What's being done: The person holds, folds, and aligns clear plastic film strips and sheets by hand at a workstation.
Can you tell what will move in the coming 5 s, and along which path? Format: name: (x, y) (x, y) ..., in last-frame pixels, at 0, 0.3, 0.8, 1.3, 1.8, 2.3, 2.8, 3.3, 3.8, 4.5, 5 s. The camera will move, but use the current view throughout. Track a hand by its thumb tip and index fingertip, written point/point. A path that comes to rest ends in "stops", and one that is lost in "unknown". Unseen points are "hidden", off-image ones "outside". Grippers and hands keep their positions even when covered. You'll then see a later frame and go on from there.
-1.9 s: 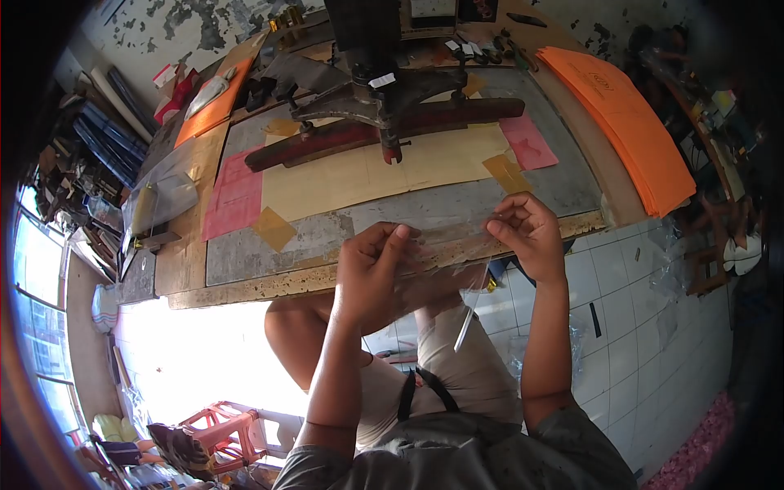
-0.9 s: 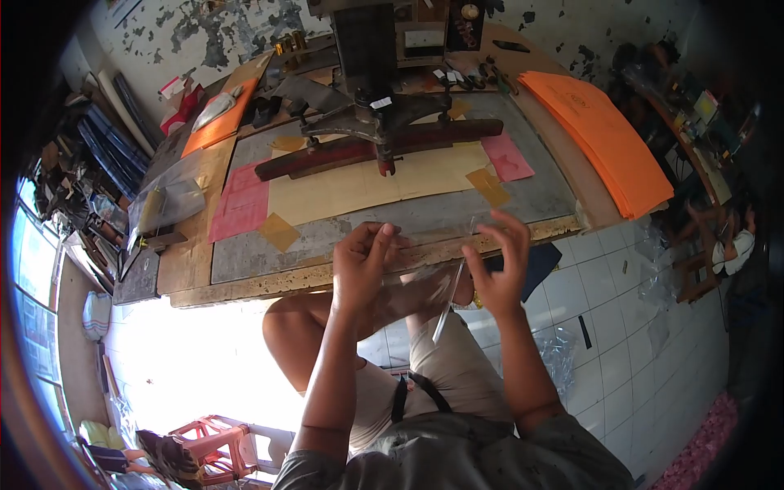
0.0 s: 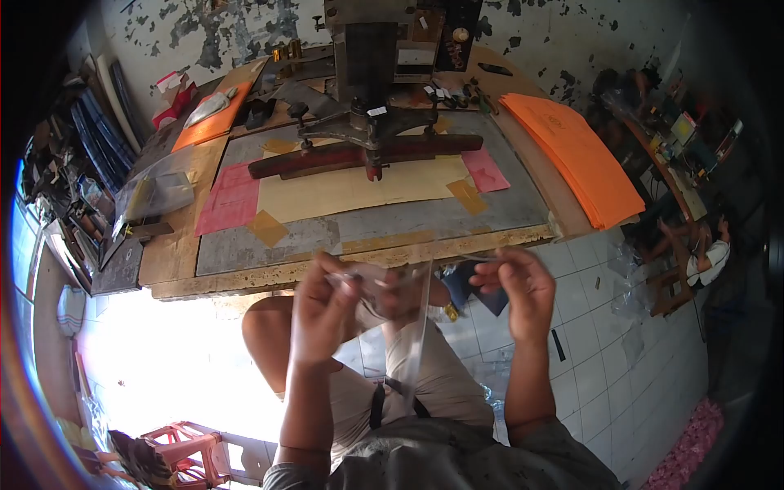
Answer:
clear plastic film sheet: (394, 309) (414, 273) (380, 230) (380, 230) (384, 231) (383, 231) (385, 231) (385, 230) (384, 227) (390, 231) (393, 232)
left hand: (349, 284)/(349, 284) (334, 241)/(328, 247) (312, 201)/(308, 190) (303, 197)/(300, 195) (304, 198)/(303, 198) (305, 201)/(303, 198) (301, 203)/(302, 202) (310, 201)/(308, 199) (307, 198)/(304, 211) (309, 199)/(307, 209) (312, 203)/(311, 210)
right hand: (503, 269)/(496, 249) (516, 244)/(506, 233) (451, 180)/(445, 177) (455, 181)/(454, 176) (460, 182)/(458, 178) (461, 182)/(459, 178) (463, 187)/(462, 187) (463, 181)/(460, 180) (461, 183)/(458, 180) stops

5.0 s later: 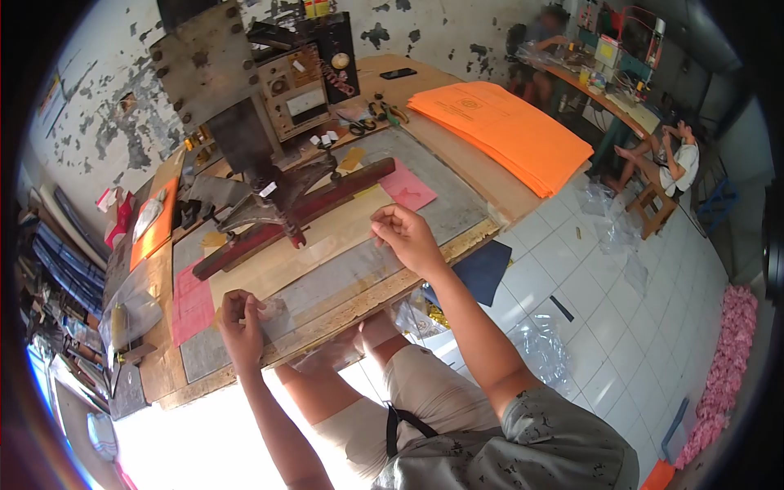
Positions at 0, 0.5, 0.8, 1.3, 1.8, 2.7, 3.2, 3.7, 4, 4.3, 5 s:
left hand: (248, 295)/(251, 300) (247, 294)/(250, 300) (244, 294)/(248, 300) (246, 293)/(249, 296) (247, 294)/(242, 283) (256, 299)/(240, 276) (253, 296)/(245, 287) (253, 296)/(246, 287) (254, 297)/(246, 287) (253, 297)/(247, 287) (252, 297)/(248, 293)

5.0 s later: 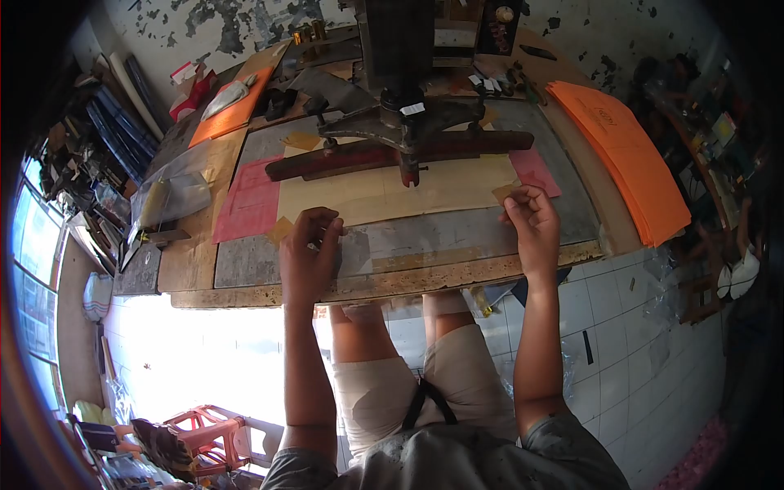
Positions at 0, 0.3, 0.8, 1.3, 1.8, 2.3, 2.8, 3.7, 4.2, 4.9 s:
left hand: (337, 222)/(332, 216) (334, 222)/(331, 218) (334, 220)/(331, 215) (333, 222)/(328, 202) (333, 222)/(327, 201) (332, 221)/(328, 216) (331, 222)/(329, 218) (322, 225)/(329, 221) (322, 227)/(330, 225) (334, 226)/(336, 219)
right hand: (511, 199)/(511, 192) (510, 200)/(510, 194) (508, 200)/(510, 194) (508, 201)/(510, 193) (508, 200)/(510, 192) (509, 201)/(510, 194) (511, 201)/(512, 198) (508, 211)/(510, 212) (509, 210)/(511, 214) (493, 211)/(499, 205)

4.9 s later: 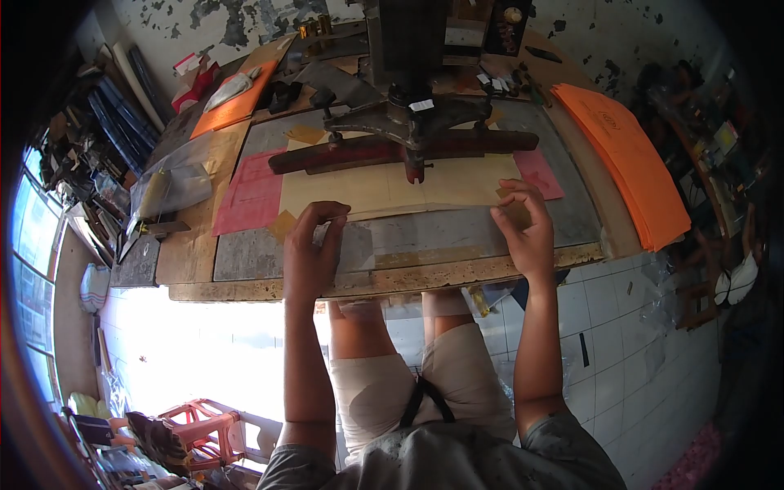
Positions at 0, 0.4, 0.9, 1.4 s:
clear plastic film sheet: (424, 250) (405, 259) (389, 266) (388, 268)
right hand: (497, 210)/(504, 205) (463, 230)/(461, 223) (444, 244)/(437, 241) (452, 245)/(442, 237)

